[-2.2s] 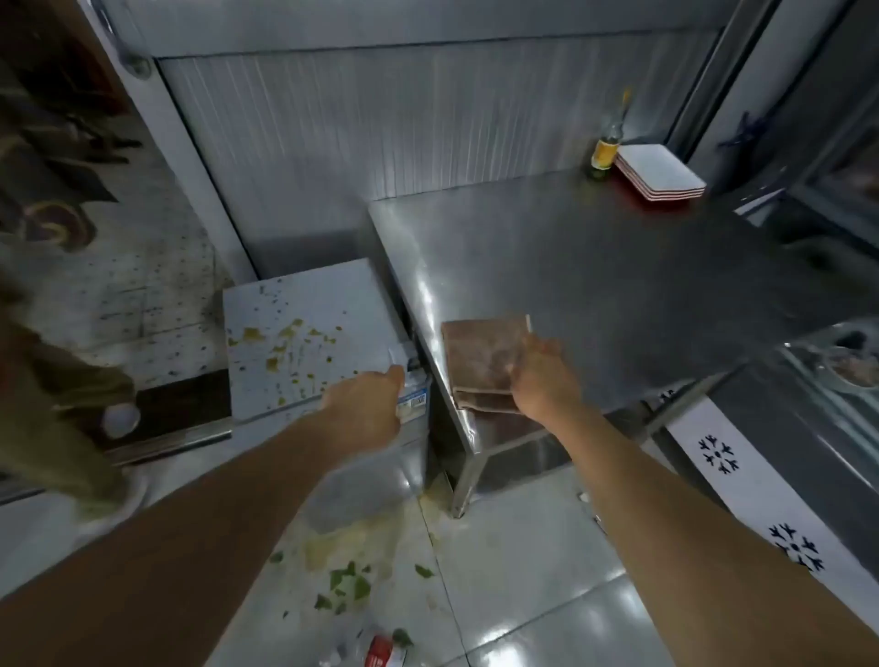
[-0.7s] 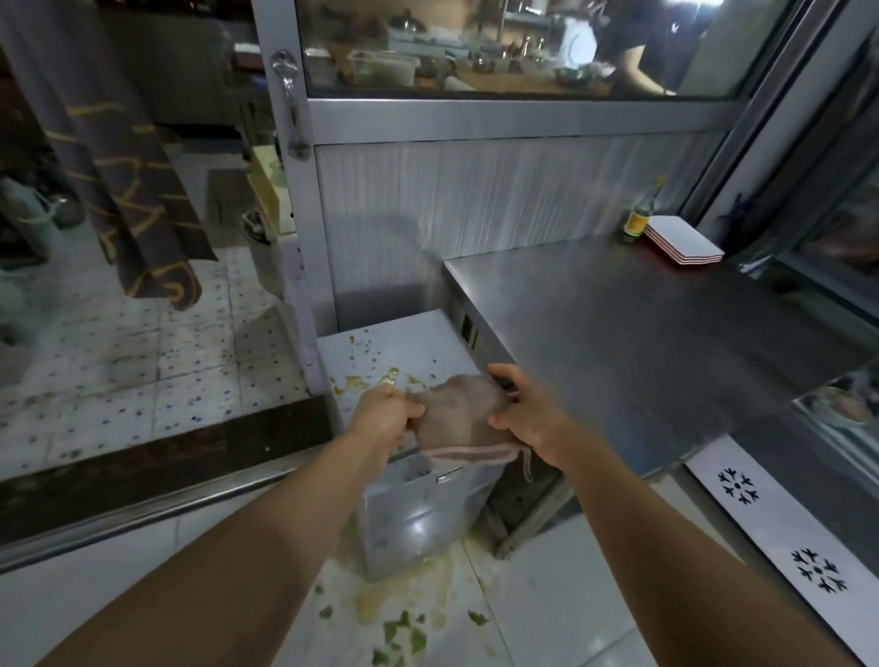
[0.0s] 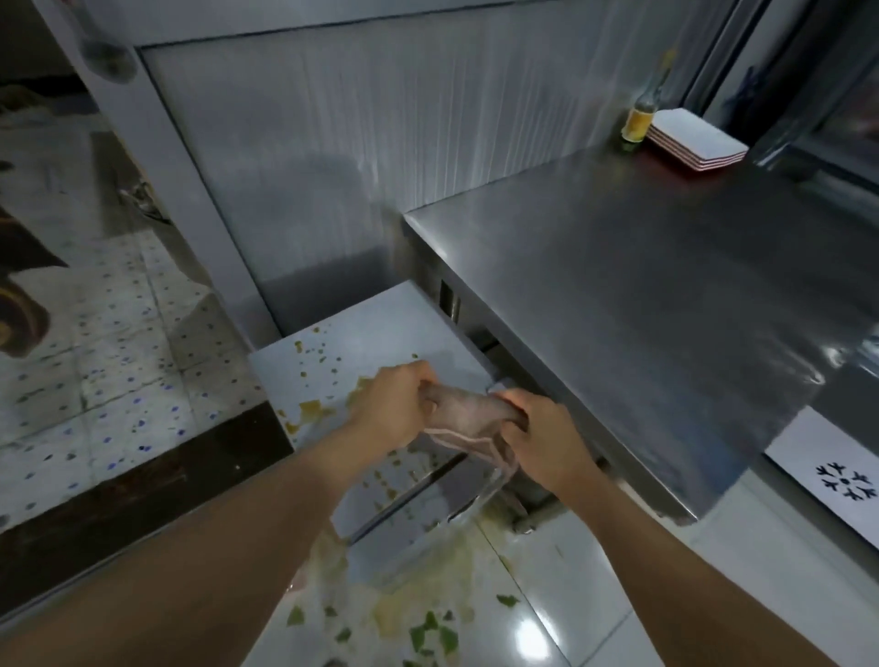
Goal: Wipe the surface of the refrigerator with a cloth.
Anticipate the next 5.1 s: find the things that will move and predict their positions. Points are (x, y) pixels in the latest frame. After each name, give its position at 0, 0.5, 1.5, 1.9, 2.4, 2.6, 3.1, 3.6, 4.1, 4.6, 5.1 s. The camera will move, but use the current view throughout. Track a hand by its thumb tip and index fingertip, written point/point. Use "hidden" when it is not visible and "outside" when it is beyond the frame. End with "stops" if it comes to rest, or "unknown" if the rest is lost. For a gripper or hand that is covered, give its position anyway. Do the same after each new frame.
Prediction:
brown cleaning cloth: (470, 419) (439, 373) (429, 314) (399, 284) (356, 313) (381, 296) (329, 320) (277, 355) (356, 334) (387, 342) (459, 356)
left hand: (428, 400)/(434, 388) (371, 362)/(387, 336) (356, 340)/(366, 310) (358, 339)/(349, 312) (255, 353)/(263, 336) (250, 363)/(262, 350) (235, 374)/(237, 338) (210, 393)/(209, 351) (253, 387)/(268, 345) (309, 377)/(325, 346) (327, 382)/(345, 347)
right hand: (502, 421)/(489, 395) (451, 400)/(443, 359) (434, 343)/(432, 300) (401, 296)/(390, 279) (333, 330)/(318, 314) (377, 308)/(372, 281) (321, 338)/(306, 308) (261, 381)/(236, 357) (355, 362)/(347, 333) (383, 370)/(376, 340) (453, 378)/(457, 347)

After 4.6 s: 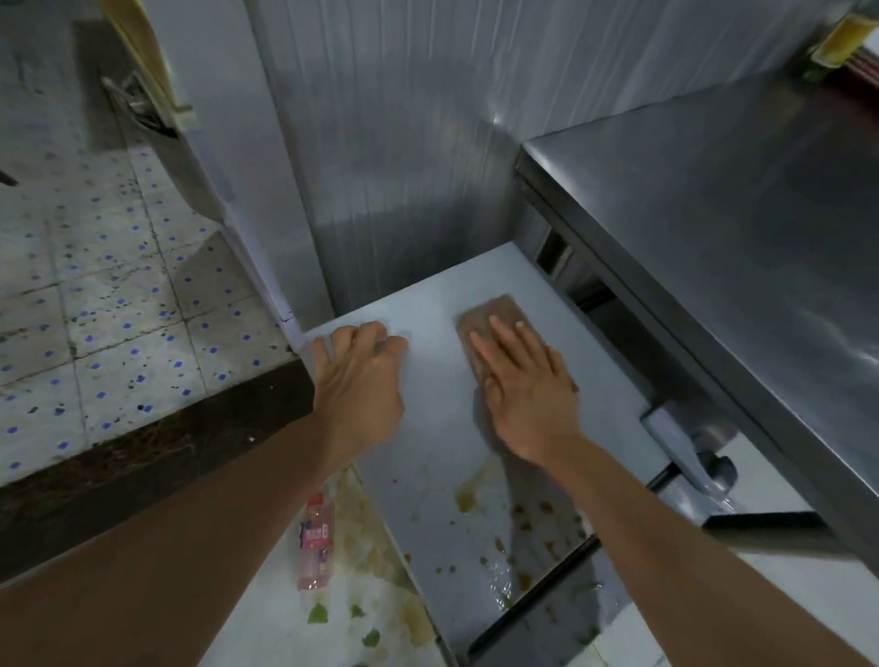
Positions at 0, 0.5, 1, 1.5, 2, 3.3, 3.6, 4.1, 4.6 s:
brown cleaning cloth: (494, 334) (596, 362) (487, 417) (450, 429) (412, 451) (564, 493) (652, 447) (624, 489) (667, 498)
left hand: (382, 378)/(404, 332) (405, 384)/(431, 336) (361, 426)/(381, 379) (362, 431)/(376, 380) (307, 457)/(328, 397) (464, 491)/(493, 437) (475, 490)/(504, 442) (426, 562)/(442, 509) (413, 629)/(445, 563)
right hand: (489, 374)/(476, 328) (587, 393)/(591, 347) (467, 477)/(448, 420) (425, 485)/(420, 419) (386, 504)/(391, 438) (559, 557)/(547, 489) (638, 483)/(629, 422) (600, 549)/(600, 484) (661, 540)/(640, 473)

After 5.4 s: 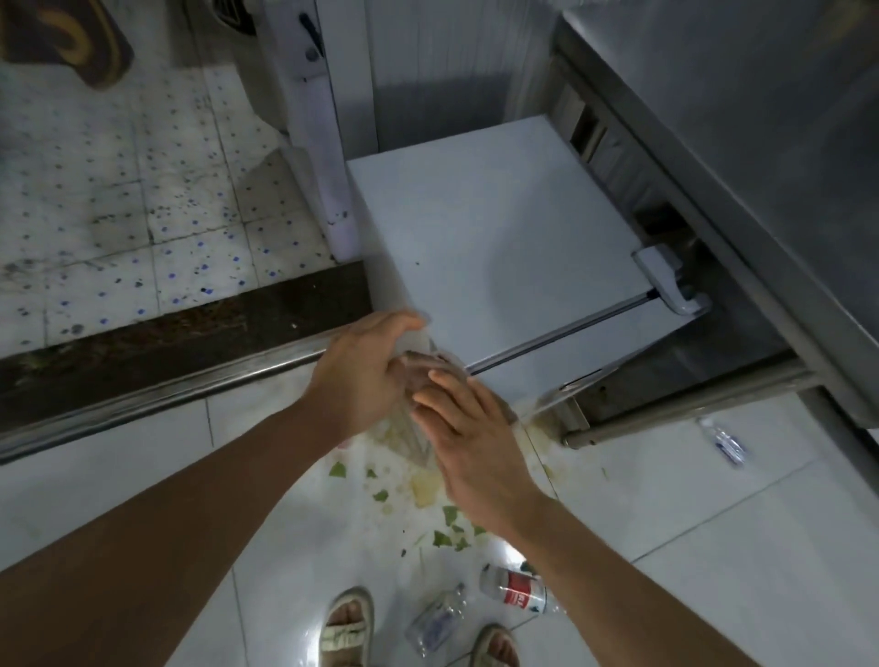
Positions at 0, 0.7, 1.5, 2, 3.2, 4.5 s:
brown cleaning cloth: (442, 385) (495, 359) (646, 250) (665, 280) (444, 414) (479, 413)
left hand: (397, 360)/(424, 317) (459, 346)/(487, 304) (553, 315)/(569, 294) (495, 386)/(498, 367) (384, 435)/(388, 378) (430, 444)/(442, 424)
right hand: (444, 447)/(412, 406) (493, 418)/(482, 371) (632, 309)/(652, 239) (649, 334)/(658, 283) (454, 446)/(429, 444) (486, 432)/(462, 414)

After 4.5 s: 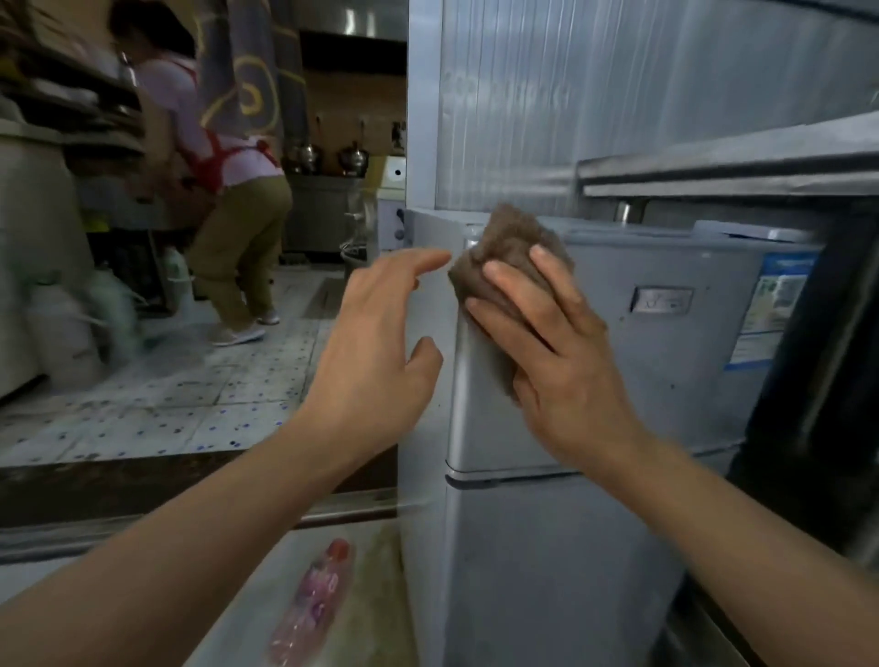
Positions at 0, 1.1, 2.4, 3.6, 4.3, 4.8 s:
brown cleaning cloth: (505, 268) (742, 302) (643, 413) (516, 432) (461, 433) (605, 470)
left hand: (430, 336)/(449, 247) (486, 259)/(490, 214) (541, 322)/(582, 252) (437, 478)/(448, 391) (387, 489)/(391, 414) (458, 501)/(462, 426)
right hand: (518, 323)/(482, 286) (737, 324)/(786, 255) (609, 461)/(637, 401) (501, 485)/(482, 431) (450, 496)/(424, 468) (580, 520)/(599, 457)

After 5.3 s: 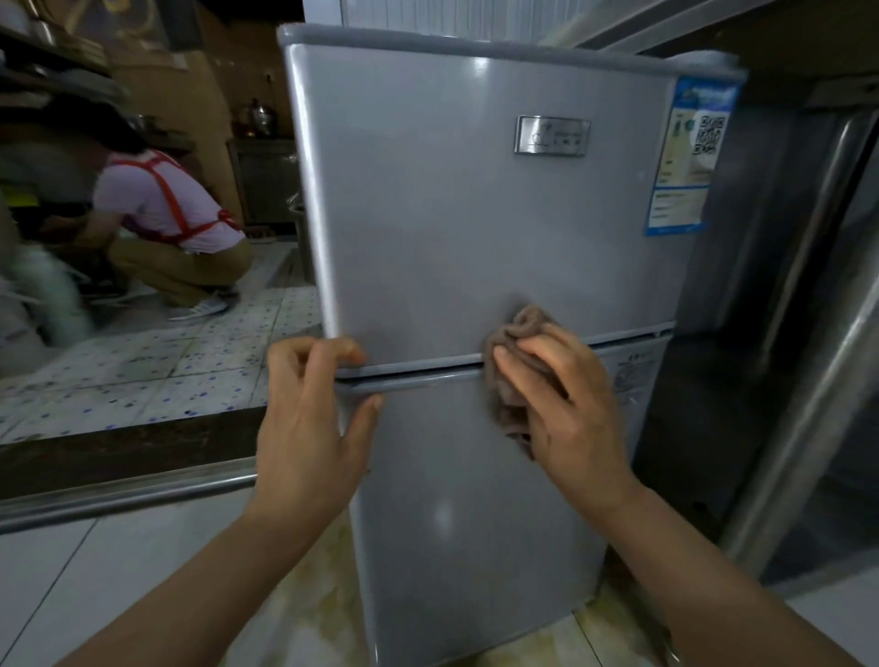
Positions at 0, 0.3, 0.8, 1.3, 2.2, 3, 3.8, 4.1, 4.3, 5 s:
brown cleaning cloth: (516, 369) (637, 349) (646, 372) (538, 364) (396, 534) (470, 446) (557, 403) (556, 451) (601, 389) (629, 434)
left hand: (378, 396)/(360, 356) (376, 396)/(356, 364) (362, 400)/(358, 366) (337, 415)/(335, 354) (284, 514)/(301, 441) (368, 450)/(337, 436) (366, 452)/(337, 435) (366, 451)/(337, 434) (365, 451)/(339, 437) (365, 455)/(345, 438)
right hand: (510, 372)/(506, 338) (643, 351)/(645, 314) (668, 362)/(677, 327) (513, 399)/(549, 334) (402, 565)/(366, 552) (491, 480)/(448, 446) (564, 412)/(594, 358) (554, 452)/(598, 402) (600, 403)/(627, 371) (644, 437)/(663, 403)

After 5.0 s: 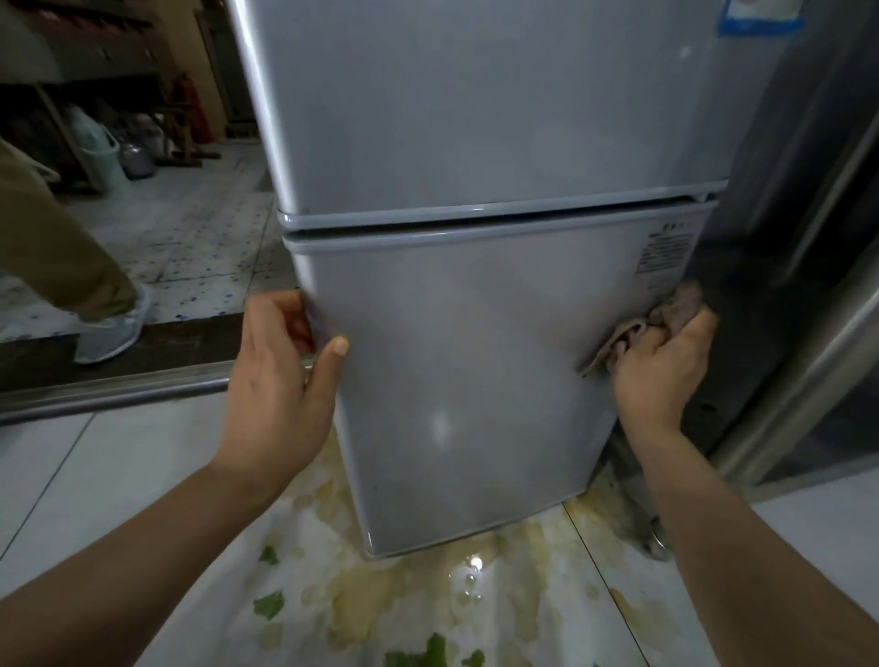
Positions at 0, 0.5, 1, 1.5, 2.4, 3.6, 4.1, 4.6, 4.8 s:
brown cleaning cloth: (646, 327) (609, 342) (544, 423) (442, 478) (352, 427) (436, 494) (499, 453) (558, 443) (558, 484)
left hand: (340, 336)/(313, 313) (345, 408)/(328, 369) (354, 408)/(335, 393) (355, 410)/(331, 394) (276, 473)/(290, 420) (352, 497)/(346, 461) (371, 475)/(348, 448) (370, 477)/(349, 456) (370, 478)/(349, 459)
right hand: (663, 329)/(690, 293) (598, 347)/(656, 333) (529, 434)/(576, 401) (447, 512)/(427, 467) (344, 444)/(352, 425) (447, 522)/(428, 508) (517, 460)/(506, 444) (554, 456)/(580, 422) (563, 496)/(583, 465)

